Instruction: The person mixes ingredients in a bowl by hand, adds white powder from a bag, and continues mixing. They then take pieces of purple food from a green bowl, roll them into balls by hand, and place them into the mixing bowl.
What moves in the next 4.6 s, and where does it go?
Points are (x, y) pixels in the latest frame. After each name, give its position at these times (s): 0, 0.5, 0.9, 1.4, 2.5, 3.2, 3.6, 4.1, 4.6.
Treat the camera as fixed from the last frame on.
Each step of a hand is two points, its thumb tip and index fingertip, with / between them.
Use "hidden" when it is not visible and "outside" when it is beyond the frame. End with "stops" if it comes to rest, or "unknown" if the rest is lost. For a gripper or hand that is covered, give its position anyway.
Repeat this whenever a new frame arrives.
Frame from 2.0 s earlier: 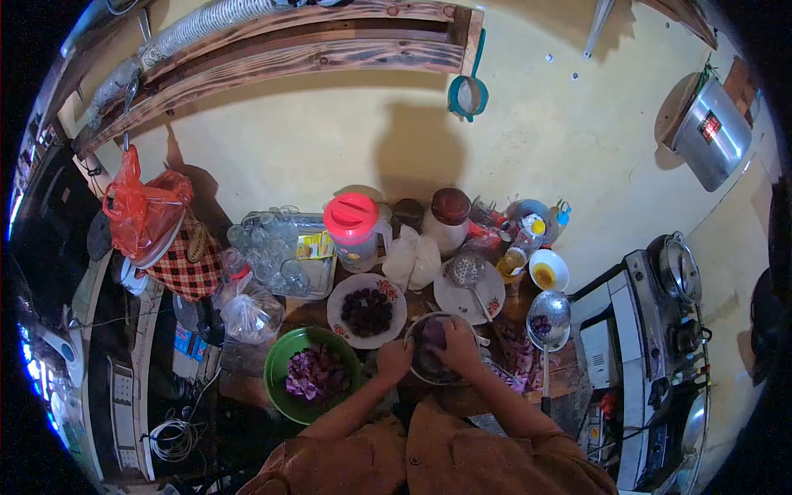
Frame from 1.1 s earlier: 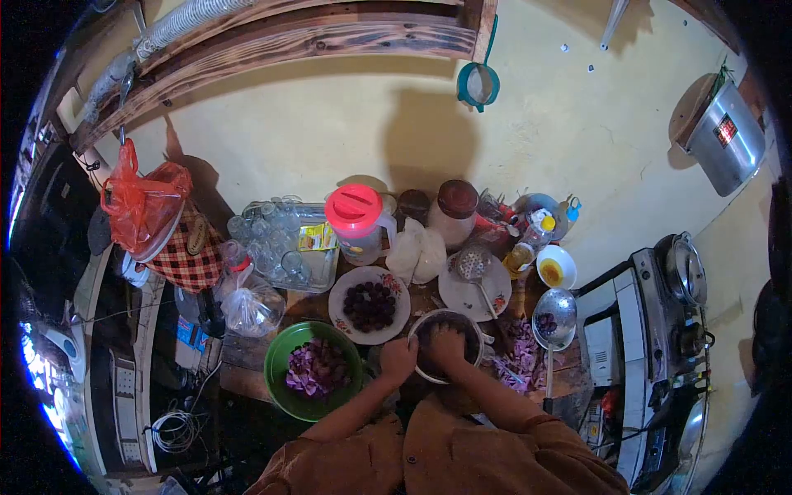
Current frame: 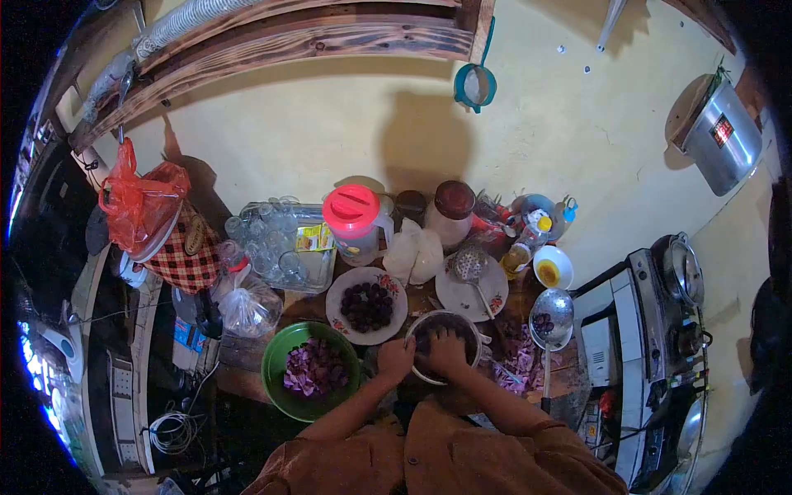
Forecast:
purple dough: (438, 345) (437, 350) (442, 357) (437, 347) (450, 368) hidden hidden hidden hidden
left hand: (415, 338)/(406, 350) (414, 339)/(405, 350) (415, 339)/(407, 352) (415, 339)/(406, 348) (449, 360)/(443, 336) (465, 364)/(465, 350) (461, 345)/(462, 337) (465, 348)/(465, 344) (474, 367)/(471, 357)
right hand: (420, 355)/(433, 333) (434, 339)/(446, 330) (450, 365)/(455, 342) (426, 347)/(437, 326) (506, 338)/(444, 340) (470, 348)/(434, 344) (477, 341)/(436, 341) (466, 342)/(437, 341) (487, 338)/(443, 338)

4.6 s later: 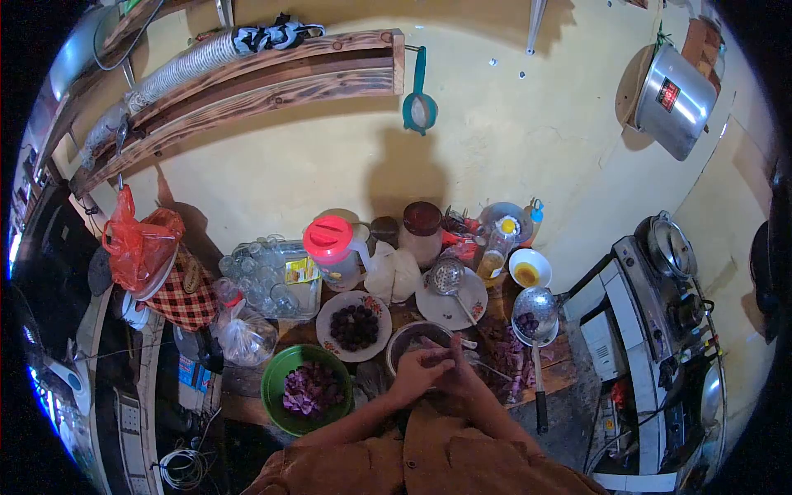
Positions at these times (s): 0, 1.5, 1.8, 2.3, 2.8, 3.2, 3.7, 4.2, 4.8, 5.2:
purple dough: hidden (431, 365) (428, 365) (426, 364) (425, 364) (423, 364) (424, 361) (416, 356) stops
left hand: (450, 362)/(447, 354) (419, 376)/(421, 365) (411, 368)/(411, 360) (410, 363)/(408, 358) (412, 362)/(410, 355) (410, 368)/(410, 365) (409, 363)/(411, 360) (389, 356)/(391, 336) (386, 354)/(382, 336) (384, 359)/(378, 339)
right hand: (460, 335)/(421, 342) (497, 328)/(464, 325) (495, 330)/(463, 328) (494, 328)/(466, 327) (446, 352)/(444, 338) (441, 357)/(440, 345) (433, 368)/(438, 346) (416, 370)/(418, 356) (406, 358)/(414, 343) (406, 368)/(418, 336)

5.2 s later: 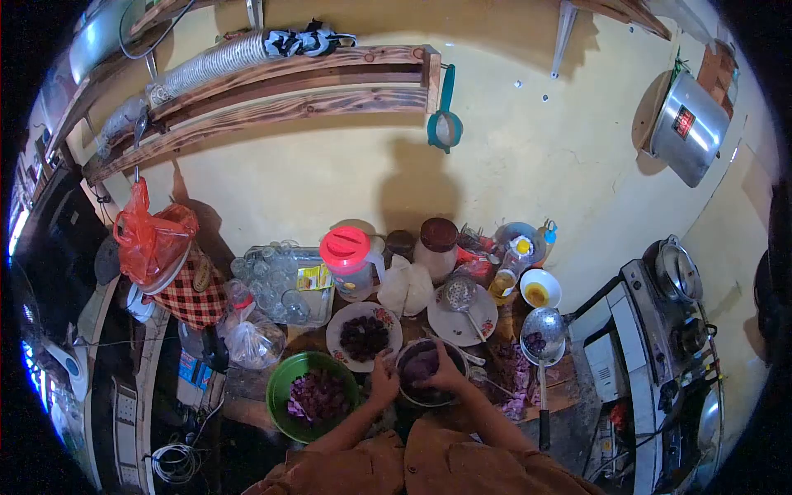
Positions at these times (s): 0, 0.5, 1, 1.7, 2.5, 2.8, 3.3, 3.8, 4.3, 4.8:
metal spoon: (490, 382) (490, 382) (490, 382) (490, 382) (490, 382) (490, 382) (490, 382) (490, 382) (490, 382) (481, 367)
left hand: (394, 371)/(390, 351) (396, 367)/(393, 354) (396, 368)/(391, 352) (401, 368)/(398, 351) (401, 371)/(398, 354) (399, 369)/(395, 351) (400, 368)/(396, 353) (400, 369)/(399, 362) (387, 353)/(381, 342) (398, 338)/(395, 325)
right hand: (416, 382)/(429, 351) (411, 386)/(425, 360) (422, 373)/(432, 367) (437, 363)/(446, 357) (423, 359)/(433, 346) (419, 370)/(431, 354) (418, 382)/(426, 364) (423, 377)/(442, 364) (417, 370)/(428, 359) (490, 361)/(487, 352)

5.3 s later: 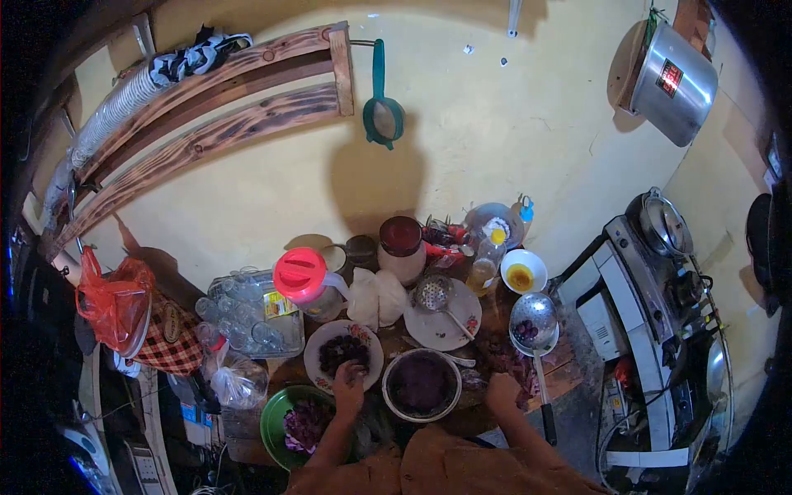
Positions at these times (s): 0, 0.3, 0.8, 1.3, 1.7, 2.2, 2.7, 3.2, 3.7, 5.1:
metal spoon: (478, 380) (479, 385) (457, 329) (369, 291) (363, 297) (373, 296) (380, 295) (397, 308) (436, 367) (473, 375)
left hand: (360, 373)/(356, 362) (361, 374)/(356, 362) (354, 370)/(348, 358) (353, 345)/(348, 334) (358, 330)/(366, 323) (355, 320)/(369, 312) (361, 308)/(376, 299) (360, 309)/(374, 303) (385, 354)/(399, 349) (419, 383)/(422, 378)
right hand: (494, 384)/(497, 383) (495, 387)/(502, 386) (473, 340)/(476, 332) (381, 296)/(379, 289) (370, 300)/(370, 295) (385, 286)/(391, 297) (398, 286)/(400, 292) (427, 304)/(424, 306) (465, 369)/(458, 369) (486, 381)/(486, 377)

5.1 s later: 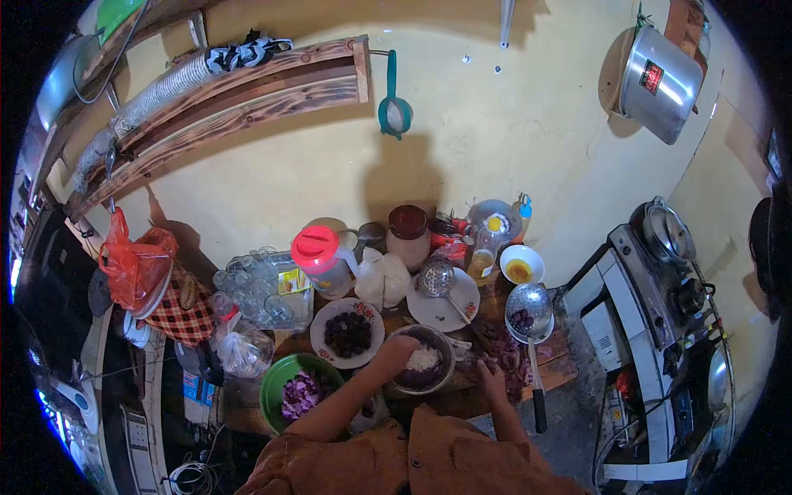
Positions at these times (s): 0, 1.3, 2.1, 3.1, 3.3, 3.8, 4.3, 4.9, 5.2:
metal spoon: (468, 356) (472, 360) (469, 362) (471, 361) (471, 360) (472, 357) (473, 347) (478, 327) (473, 322)
left hand: (414, 353)/(417, 349) (414, 366)/(422, 356) (416, 368)/(424, 350) (405, 358)/(411, 343) (409, 367)/(416, 348) (405, 364)/(409, 350) (417, 357)/(421, 338) (407, 238)/(425, 207) (402, 239)/(421, 211)
right hand: (480, 364)/(481, 362) (489, 365)/(492, 353) (484, 370)/(489, 359) (491, 375)/(491, 367) (495, 369)/(493, 364) (487, 363)/(490, 359) (488, 347)/(490, 340) (504, 327)/(505, 327) (497, 322)/(499, 321)

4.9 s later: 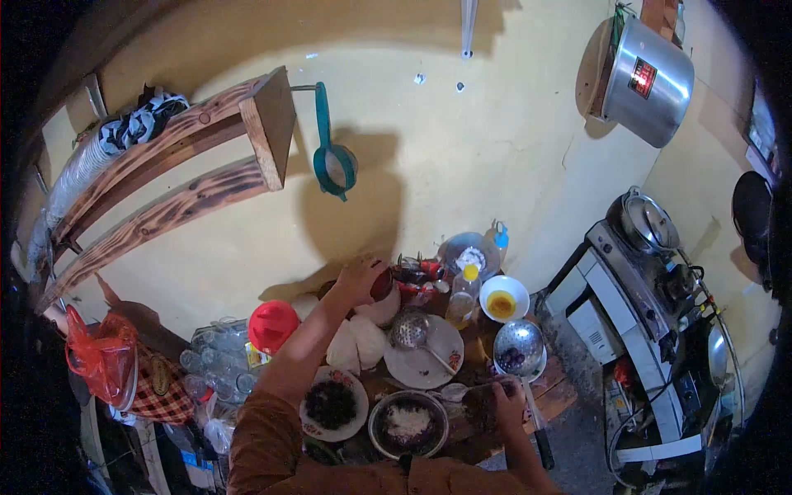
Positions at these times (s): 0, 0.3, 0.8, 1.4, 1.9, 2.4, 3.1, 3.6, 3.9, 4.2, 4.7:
metal spoon: (468, 390) (461, 382) (462, 386) (466, 392) (378, 277) (375, 274) (404, 401) (429, 418) (434, 422) (460, 410) (471, 406)
dark red jar lid: (374, 281) (373, 282) (375, 279) (365, 263) (327, 263) (313, 278) (337, 266) (374, 278) stops
left hand: (373, 302)/(388, 264) (368, 302)/(384, 266) (376, 303)/(381, 262) (383, 267)/(367, 246) (339, 266)/(329, 249) (327, 285)/(316, 264) (353, 277)/(332, 245) (386, 300)/(382, 261) (383, 305)/(390, 268) (389, 293)/(384, 258) (386, 291)/(389, 263)
right hand: (496, 386)/(497, 385) (487, 379)/(489, 377) (487, 383)/(489, 379) (490, 388)/(492, 385) (396, 269)/(397, 263) (382, 271)/(384, 266) (415, 402)/(411, 397) (464, 418)/(462, 411) (470, 429)/(469, 422) (493, 418)/(493, 413) (496, 417)/(496, 412)

